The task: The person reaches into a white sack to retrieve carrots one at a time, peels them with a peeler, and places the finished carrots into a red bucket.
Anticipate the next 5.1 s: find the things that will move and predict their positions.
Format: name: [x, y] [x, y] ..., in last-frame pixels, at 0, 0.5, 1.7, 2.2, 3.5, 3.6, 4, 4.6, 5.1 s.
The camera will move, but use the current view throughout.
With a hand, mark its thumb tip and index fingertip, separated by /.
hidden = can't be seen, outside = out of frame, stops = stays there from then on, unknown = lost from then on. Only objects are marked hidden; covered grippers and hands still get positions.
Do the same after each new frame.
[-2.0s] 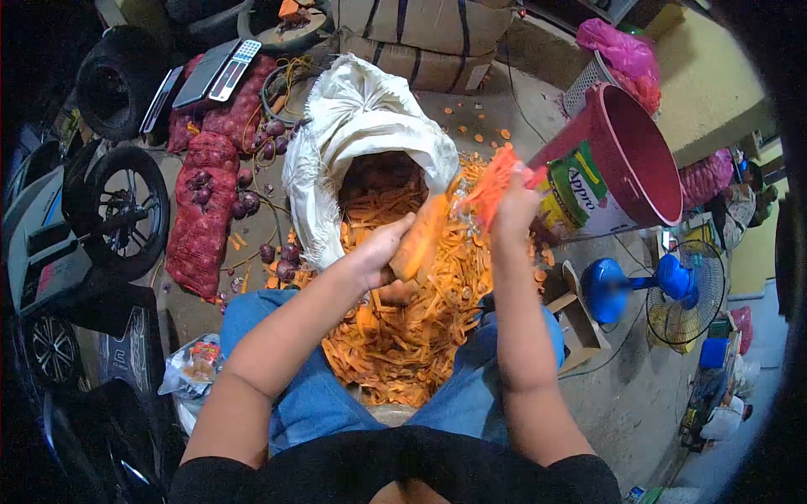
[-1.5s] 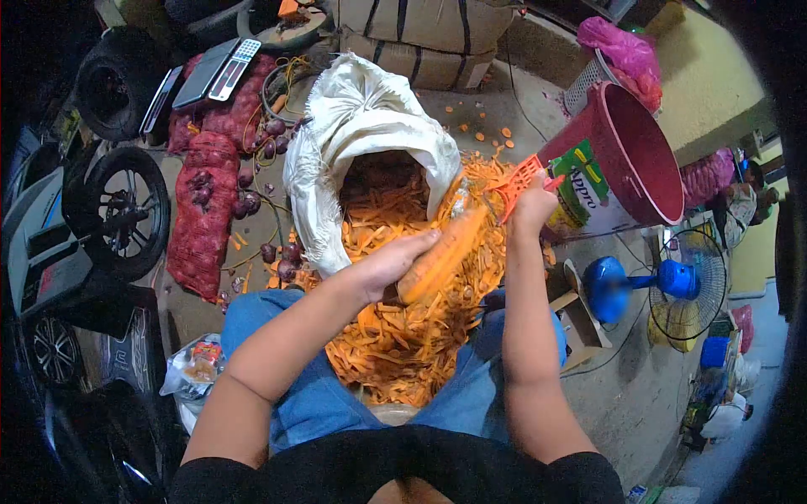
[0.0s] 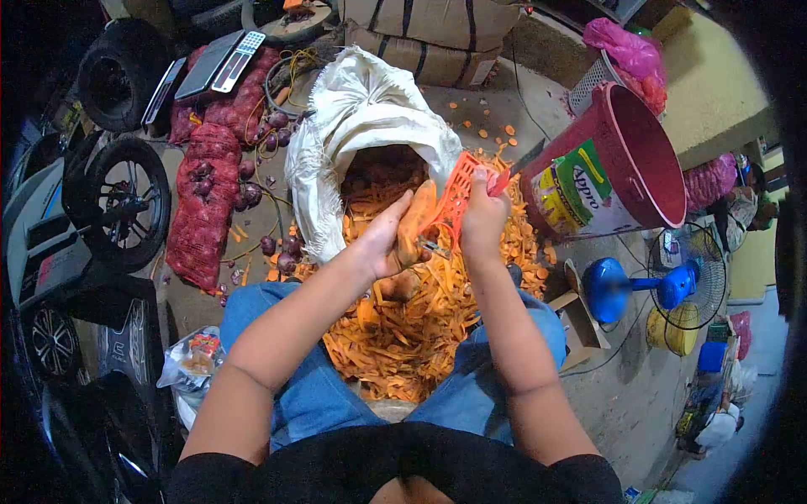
orange carrot: [416, 220] [427, 216] [424, 251] [420, 253] [442, 256] [435, 238] [441, 254] [438, 252] [438, 248]
orange plastic peeler: [453, 200] [458, 199] [439, 212] [432, 216] [529, 180] [510, 180] [530, 179] [534, 179] [518, 181]
red-handled knife: [507, 178] [509, 182] [489, 184] [481, 187] [568, 179] [562, 174] [569, 181] [575, 180] [561, 177]
left hand: [412, 194]/[439, 207] [415, 201]/[440, 216] [420, 204]/[442, 220] [417, 207]/[440, 228] [433, 225]/[445, 252] [431, 218]/[448, 247] [436, 229]/[450, 253] [435, 222]/[450, 243] [433, 217]/[450, 236]
right hand: [481, 170]/[469, 176] [486, 168]/[474, 176] [470, 178]/[465, 182] [476, 177]/[467, 181] [556, 166]/[547, 172] [543, 160]/[533, 163] [557, 167]/[546, 176] [551, 166]/[544, 169] [538, 165]/[526, 173]

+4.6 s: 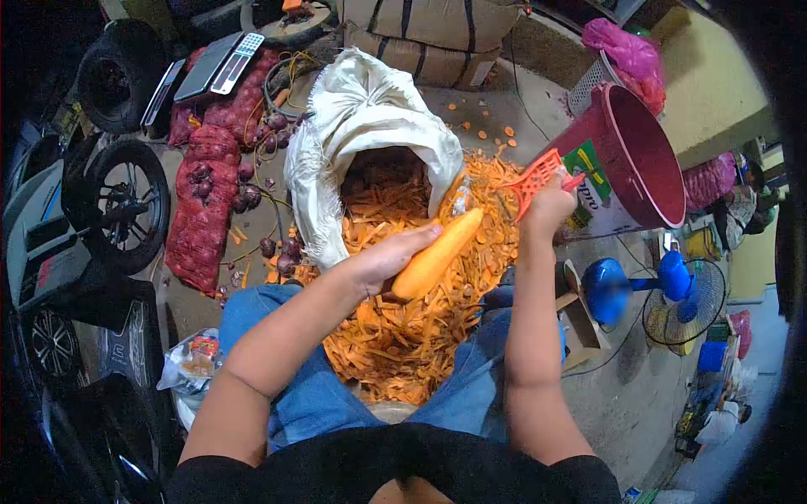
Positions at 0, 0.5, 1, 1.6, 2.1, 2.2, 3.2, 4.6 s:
orange carrot: [438, 255] [438, 251] [439, 254] [444, 259] [442, 249] [434, 241] [436, 254] [399, 199]
orange plastic peeler: [533, 180] [517, 182] [505, 178] [530, 178] [518, 178] [530, 180] [496, 181] [447, 222]
red-handled knife: [575, 181] [560, 179] [550, 172] [571, 183] [564, 175] [577, 180] [547, 173] [460, 187]
left hand: [435, 225]/[450, 245] [432, 220]/[449, 238] [438, 223]/[455, 232] [438, 228]/[454, 246] [432, 227]/[453, 246] [427, 220]/[445, 240] [439, 225]/[455, 232] [413, 201]/[402, 196]
right hand: [551, 167]/[543, 170] [538, 166]/[526, 174] [535, 159]/[525, 163] [551, 161]/[540, 163] [545, 163]/[534, 164] [551, 166]/[541, 166] [527, 160]/[519, 164] [461, 195]/[464, 193]

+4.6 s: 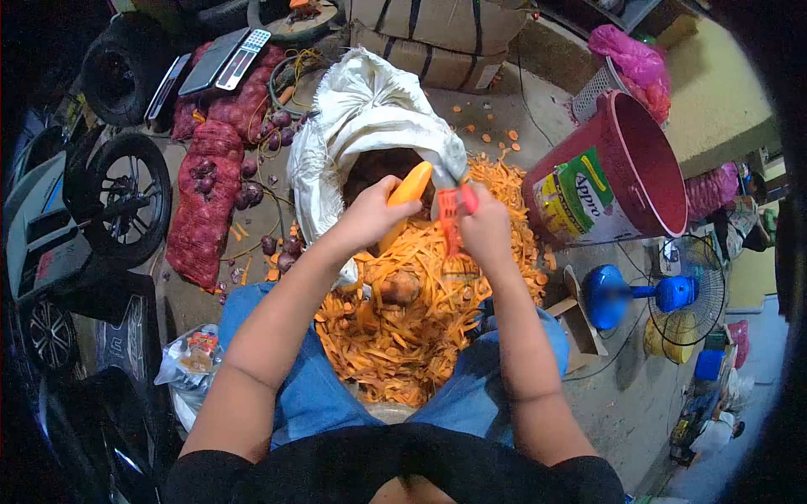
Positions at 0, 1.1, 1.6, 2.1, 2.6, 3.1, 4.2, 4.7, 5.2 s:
orange carrot: [403, 202] [417, 231] [434, 265] [401, 201] [410, 204] [413, 204] [412, 195] [422, 197] [414, 210]
orange plastic peeler: [450, 226] [457, 205] [524, 187] [452, 241] [455, 233] [448, 240] [435, 237] [451, 244] [446, 246]
red-handled knife: [464, 192] [507, 185] [563, 188] [454, 203] [470, 198] [455, 206] [446, 194] [444, 208] [440, 208]
left hand: [418, 204]/[406, 198] [419, 207]/[435, 225] [437, 234]/[448, 251] [410, 212]/[398, 194] [417, 220]/[410, 199] [417, 220]/[416, 198] [414, 222]/[413, 188] [429, 227]/[432, 210] [417, 238]/[423, 213]
right hand: [465, 200]/[468, 198] [491, 174]/[479, 186] [549, 172]/[539, 181] [459, 217]/[463, 212] [460, 209]/[460, 206] [456, 217]/[459, 213] [444, 209]/[447, 200] [453, 216]/[463, 210] [450, 214]/[451, 205]

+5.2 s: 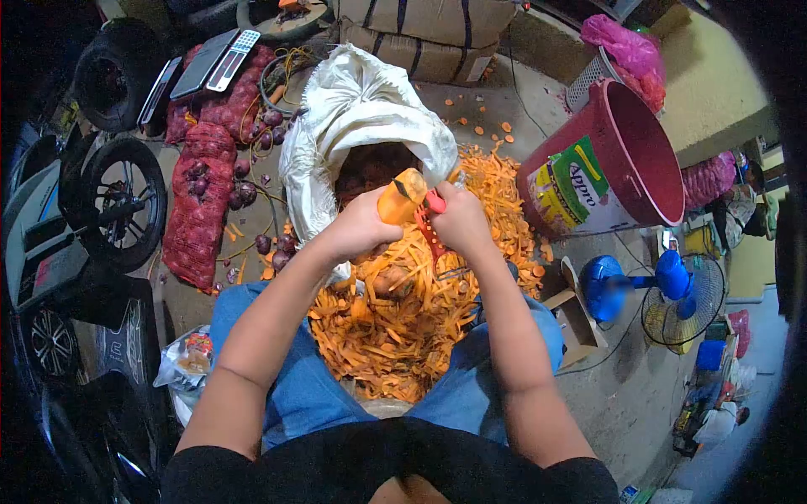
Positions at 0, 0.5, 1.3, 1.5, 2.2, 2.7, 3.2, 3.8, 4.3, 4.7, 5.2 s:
orange carrot: [398, 203] [393, 230] [462, 219] [681, 156] hidden hidden hidden hidden hidden hidden hidden
orange plastic peeler: [435, 239] [434, 241] [612, 227] [623, 231] [557, 195] [541, 196] [543, 197] [536, 221] [536, 223] [532, 224] [524, 213]
red-handled knife: [427, 200] [431, 195] [635, 249] [650, 259] [592, 195] [578, 187] [579, 189] [568, 196] [561, 194] [562, 195] [565, 200]
left hand: [402, 232]/[408, 206] [399, 254]/[404, 231] [456, 240]/[458, 236] [674, 166]/[702, 166] [354, 242]/[352, 234] [381, 233]/[383, 217] [374, 196]/[358, 190] [375, 192]/[368, 180] [385, 180]/[379, 171] [381, 179]/[373, 176] [384, 211]/[406, 196]
right hand: [438, 207]/[439, 197] [426, 207]/[428, 208] [633, 227]/[625, 215] [648, 237]/[641, 225] [578, 178]/[569, 177] [560, 174]/[551, 172] [559, 174]/[555, 177] [551, 186]/[541, 180] [546, 186]/[542, 194] [547, 185]/[540, 195] [547, 188]/[539, 185]

